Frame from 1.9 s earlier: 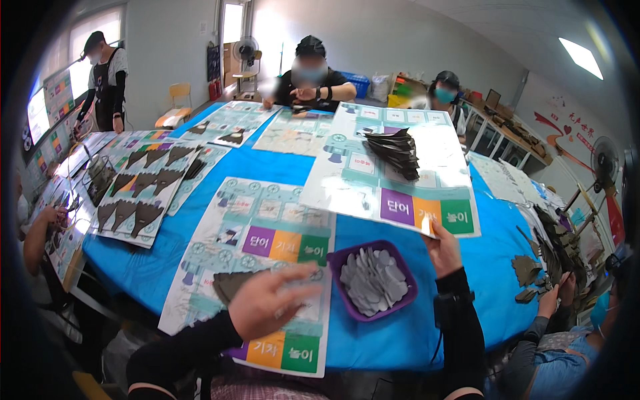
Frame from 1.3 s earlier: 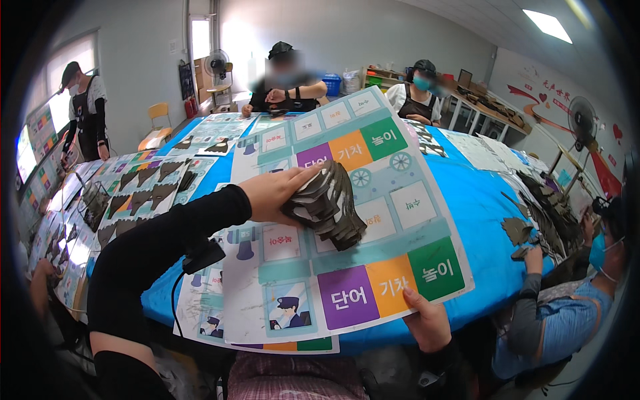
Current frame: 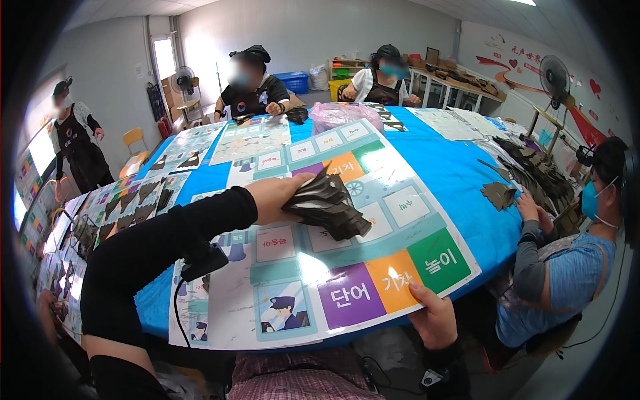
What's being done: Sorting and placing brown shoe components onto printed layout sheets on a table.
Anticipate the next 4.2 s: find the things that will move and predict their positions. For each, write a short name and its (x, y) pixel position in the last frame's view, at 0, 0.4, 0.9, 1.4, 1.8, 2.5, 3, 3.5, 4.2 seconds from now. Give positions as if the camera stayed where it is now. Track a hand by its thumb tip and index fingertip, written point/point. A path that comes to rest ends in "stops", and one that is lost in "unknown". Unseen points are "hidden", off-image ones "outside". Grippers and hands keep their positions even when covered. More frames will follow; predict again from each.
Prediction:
printed layout sheet: (335, 235) (349, 230) (356, 240) (480, 230) (438, 235) (427, 230) stops
thick bundle of brown shoe pieces: (326, 205) (337, 207) (324, 159) (199, 195) (170, 228) (200, 274) (152, 301) (108, 306) (109, 302)
left hand: (298, 219)/(311, 178) (301, 224)/(326, 169) (303, 191)/(316, 162) (200, 236)/(209, 226) (180, 268)/(186, 254) (216, 308)/(216, 287) (178, 320)/(167, 305) (108, 318)/(101, 301) (115, 326)/(93, 299)
right hand: (417, 283)/(408, 268) (427, 290)/(421, 270) (445, 285)/(438, 269) (523, 280)/(521, 273) (487, 272)/(483, 271) (368, 253)/(374, 231) (219, 342)/(192, 302) (226, 322)/(213, 294) (289, 300)/(277, 275)

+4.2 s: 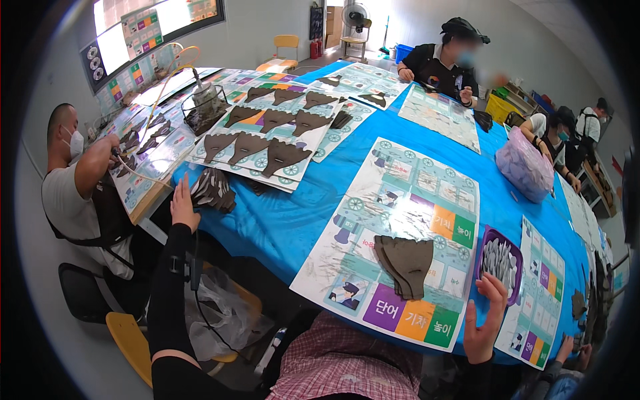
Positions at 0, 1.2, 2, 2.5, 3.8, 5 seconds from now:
thin stack of brown shoe pieces: (404, 264) (399, 257) (394, 243) (373, 228) (347, 175) (360, 167)
left hand: (195, 214)/(186, 175) (367, 263)/(358, 240) (382, 251)/(383, 236) (347, 202)/(372, 217) (351, 187)/(350, 176) (368, 177)/(369, 172)
right hand: (472, 306)/(484, 282) (399, 278)/(431, 248) (393, 255)/(401, 238) (392, 242)/(390, 228) (371, 189)/(376, 187) (403, 168)/(401, 171)

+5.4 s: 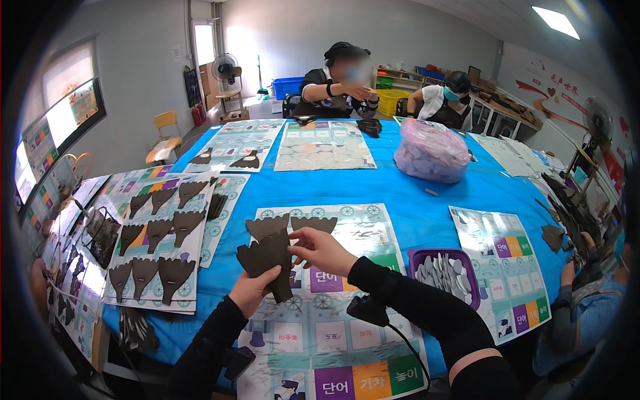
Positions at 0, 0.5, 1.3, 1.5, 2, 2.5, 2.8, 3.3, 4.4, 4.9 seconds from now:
printed layout sheet: (503, 268) (503, 268) (503, 268) (503, 268) (516, 262) (522, 253) (507, 262) stops
brown shoe piece: (314, 225) (314, 225) (314, 225) (314, 225) (314, 225) (314, 225) (314, 225) (314, 225) (306, 237) (323, 259)
brown shoe piece: (272, 254) (351, 219) (354, 225) stops
thin stack of brown shoe pieces: (262, 264) (259, 269) (268, 293) (276, 293) (274, 293) (279, 293) (277, 294) (282, 294) (294, 298) (307, 305)
left hand: (278, 267)/(282, 256) (265, 261)/(264, 239) (257, 294)/(243, 261) (268, 316)/(267, 285) (277, 326)/(267, 294) (283, 327)/(272, 294) (286, 328)/(274, 295) (289, 317)/(283, 294) (290, 317)/(273, 277) (294, 280)/(281, 252)
right hand: (293, 246)/(293, 237) (369, 206)/(376, 200) (513, 286)/(516, 281) (502, 313)/(516, 299) (529, 315)/(530, 306) (540, 303)/(539, 298) (508, 325)/(509, 316) (355, 303)/(351, 290) (322, 250)/(317, 242) (350, 245)/(352, 231)

